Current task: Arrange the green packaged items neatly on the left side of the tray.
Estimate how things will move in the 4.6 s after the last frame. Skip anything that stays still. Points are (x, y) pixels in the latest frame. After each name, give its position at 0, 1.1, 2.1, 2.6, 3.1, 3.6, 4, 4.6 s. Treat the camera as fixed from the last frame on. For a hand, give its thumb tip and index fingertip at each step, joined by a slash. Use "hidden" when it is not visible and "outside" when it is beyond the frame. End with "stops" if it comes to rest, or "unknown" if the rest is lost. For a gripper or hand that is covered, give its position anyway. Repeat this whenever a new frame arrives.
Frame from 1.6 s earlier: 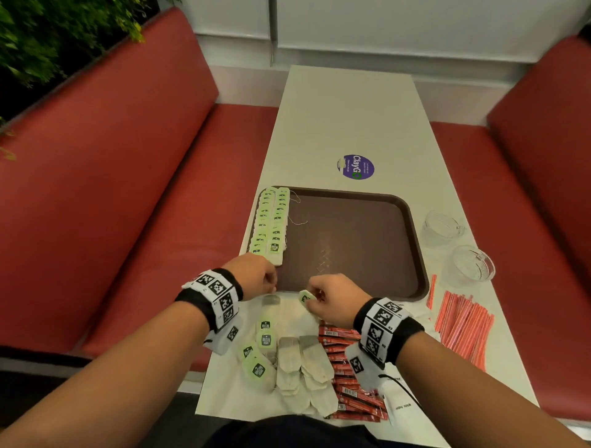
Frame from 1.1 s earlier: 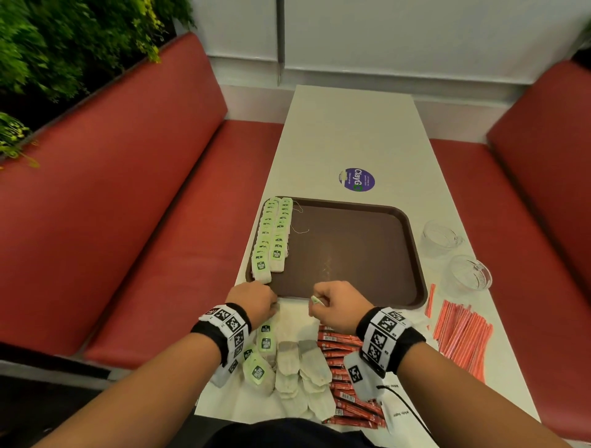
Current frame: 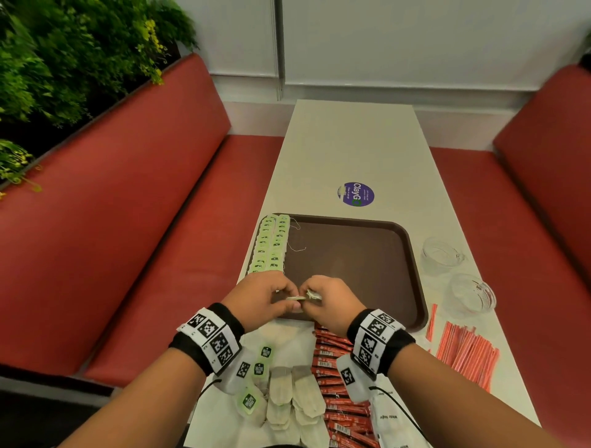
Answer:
green-tagged tea bag: (313, 296) (319, 287) (295, 287) (276, 280) (274, 289) (278, 294) (271, 298) (271, 298)
green-tagged tea bag: (295, 299) (275, 287) (273, 291) (272, 293) hidden hidden hidden hidden
green-tagged tea bag: hidden hidden hidden hidden hidden hidden (279, 391) (281, 352)
left hand: (301, 307)/(296, 301) (282, 285)/(270, 275) (294, 286)/(290, 286) (272, 274)/(272, 277) (268, 281)/(268, 277) (285, 291)/(274, 282) (288, 373)/(287, 359) (289, 355)/(289, 342)
right hand: (299, 302)/(299, 300) (317, 291)/(318, 292) (287, 293)/(297, 273) (295, 319)/(300, 298) (307, 392)/(305, 364) (309, 414)/(299, 378) (308, 403)/(294, 376) (304, 357)/(309, 355)

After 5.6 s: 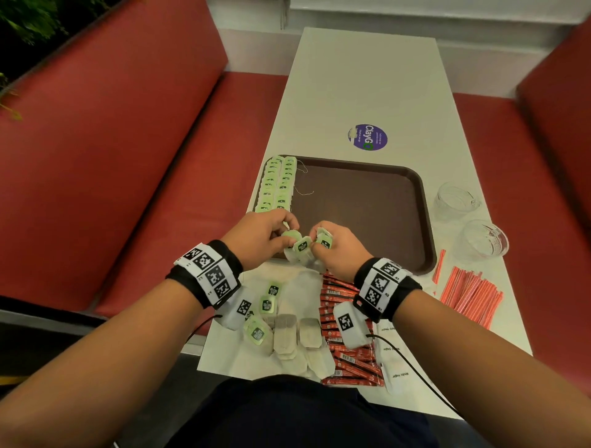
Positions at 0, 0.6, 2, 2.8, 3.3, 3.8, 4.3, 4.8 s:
green-tagged tea bag: (292, 240) (297, 236) (280, 236) (275, 242) stops
green-tagged tea bag: (303, 248) hidden (316, 224) (317, 217) (303, 170) (304, 167) (306, 167) hidden
green-tagged tea bag: hidden hidden hidden hidden (337, 201) (339, 199) (335, 194) (330, 183)
green-tagged tea bag: hidden hidden hidden hidden (351, 208) (353, 206) (349, 201) (344, 192)
left hand: (294, 241)/(295, 231) (305, 236)/(303, 229) (288, 234)/(280, 222) (317, 211)/(313, 210) (305, 162)/(306, 159) (307, 157)/(306, 152) (309, 168)/(305, 167) (328, 178)/(329, 178)
right hand: (315, 246)/(310, 243) (304, 231)/(303, 225) (315, 231)/(323, 221) (313, 225)/(321, 226) (328, 206)/(336, 212) (336, 205)/(337, 208) (333, 200)/(333, 204) (326, 190)/(329, 194)

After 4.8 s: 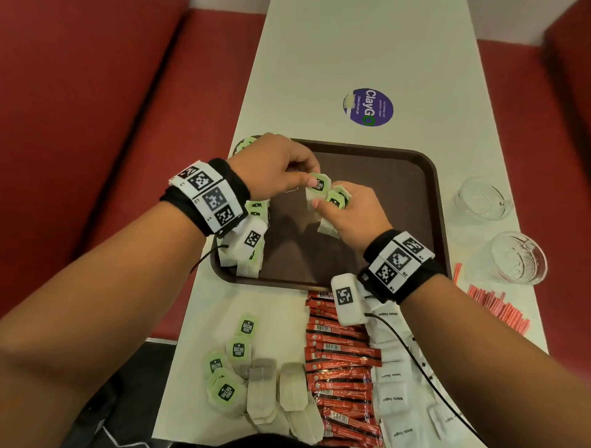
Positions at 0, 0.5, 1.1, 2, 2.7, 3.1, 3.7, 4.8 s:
green-tagged tea bag: (318, 187) (285, 152) (287, 156) hidden hidden (285, 158) hidden hidden
green-tagged tea bag: (336, 200) (346, 199) (347, 198) (326, 191) (309, 171) (289, 139) (284, 163) hidden
green-tagged tea bag: hidden hidden hidden (346, 192) (315, 194) (313, 194) (314, 194) (316, 182)
left hand: (315, 182)/(316, 181) (281, 142)/(281, 140) (292, 151)/(276, 150) (324, 181)/(321, 180) (306, 162)/(310, 143) (282, 129)/(285, 129) (282, 149)/(285, 150) (316, 175)/(318, 175)
right hand: (312, 198)/(317, 202) (323, 194)/(331, 202) (334, 198)/(335, 197) (308, 205)/(322, 201) (305, 190)/(316, 181) (319, 189)/(324, 190) (314, 200)/(328, 189) (311, 192)/(318, 178)

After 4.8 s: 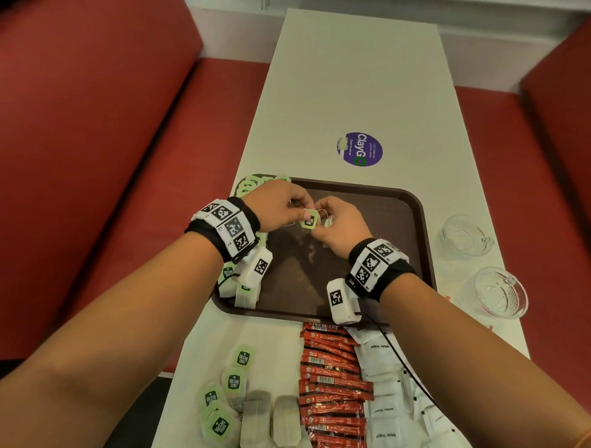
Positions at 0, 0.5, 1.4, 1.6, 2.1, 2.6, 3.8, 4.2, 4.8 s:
green-tagged tea bag: (310, 220) (287, 181) (283, 214) (282, 217) hidden hidden hidden hidden hidden
green-tagged tea bag: hidden hidden (331, 224) (332, 222) (316, 216) (302, 220) (279, 216) stops
green-tagged tea bag: hidden hidden hidden hidden hidden hidden (334, 225) (321, 225) (313, 220)
left hand: (311, 213)/(312, 213) (284, 172)/(285, 171) (295, 203)/(282, 195) (317, 186)/(304, 192) (310, 209)/(306, 216) (300, 228)/(301, 212) (279, 213)/(273, 204) (292, 215)/(280, 202) (306, 216)/(308, 212)
right hand: (306, 228)/(313, 215) (319, 212)/(320, 211) (323, 230)/(328, 211) (320, 230)/(329, 208) (302, 219)/(311, 216) (307, 209)/(307, 211) (333, 221)/(328, 208) (323, 221)/(330, 202) (319, 217)/(312, 207)

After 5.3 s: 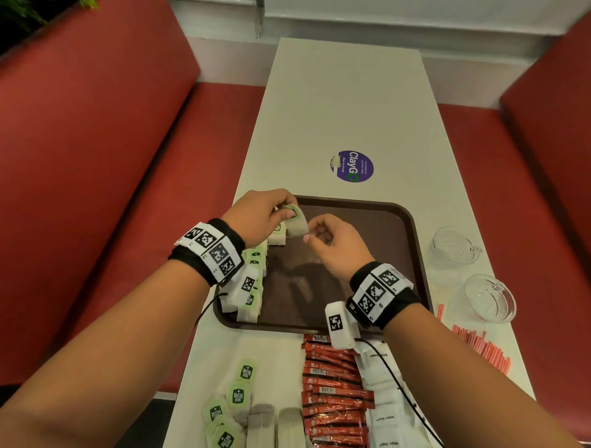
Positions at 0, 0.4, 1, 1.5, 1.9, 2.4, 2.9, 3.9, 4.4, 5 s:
green-tagged tea bag: (295, 221) (278, 238) (276, 242) (274, 245) (274, 245) (274, 245) (274, 245) hidden hidden hidden
green-tagged tea bag: hidden hidden hidden hidden hidden (264, 366) (267, 336) (274, 247) (277, 241) (277, 249)
green-tagged tea bag: hidden hidden hidden hidden hidden hidden hidden (309, 272) (317, 271) (320, 264)
green-tagged tea bag: hidden hidden hidden hidden hidden hidden hidden (311, 293) (319, 293) (321, 285)
small bunch of tea bags: hidden hidden hidden hidden hidden (289, 362) (302, 321) (331, 284) (340, 284) (342, 277)
left hand: (291, 211)/(294, 211) (281, 230)/(281, 222) (294, 233)/(281, 220) (260, 442)/(258, 422) outside/(255, 414) (261, 373)/(261, 365) (261, 333)/(272, 320) (270, 243)/(270, 244) (280, 233)/(280, 227) (298, 228)/(284, 228)
right hand: (305, 237)/(307, 232) (307, 295)/(309, 285) (299, 416)/(298, 376) outside/(285, 420) (273, 444)/(281, 394) (280, 381)/(281, 360) (286, 333)/(281, 319) (300, 290)/(303, 285) (312, 288)/(315, 286) (314, 278)/(317, 278)

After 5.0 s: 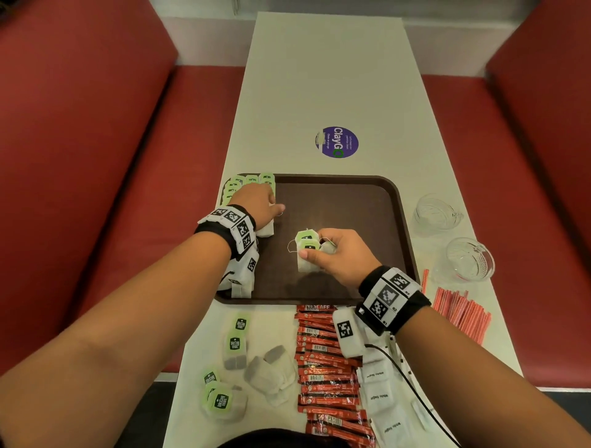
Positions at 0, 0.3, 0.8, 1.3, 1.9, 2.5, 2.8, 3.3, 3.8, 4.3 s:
green-tagged tea bag: (307, 236) (307, 233) (276, 202) (265, 230) (267, 234) (265, 235) (263, 236) hidden hidden hidden
green-tagged tea bag: (308, 256) (305, 253) (300, 252) (307, 248) (308, 248) (298, 245) (282, 223) (264, 239) (267, 242) hidden
small bunch of tea bags: (328, 248) (325, 243) (319, 244) (327, 242) (328, 243) (319, 242) (320, 238) (326, 241) (311, 252) (305, 246)
left hand: (284, 205)/(271, 206) (310, 231)/(308, 230) (271, 194)/(274, 192) (263, 223)/(263, 215) (274, 222)/(264, 214) (298, 234)/(297, 235) (278, 212)/(278, 213) (263, 226)/(263, 227) (275, 231)/(260, 219) (289, 250)/(299, 235)
right hand: (301, 251)/(304, 250) (299, 248)/(305, 249) (293, 249)/(299, 250) (305, 248)/(305, 245) (306, 247)/(308, 245) (295, 251)/(300, 248) (296, 244)/(305, 241) (308, 249)/(313, 244) (309, 235)/(313, 241) (308, 225)/(307, 236)

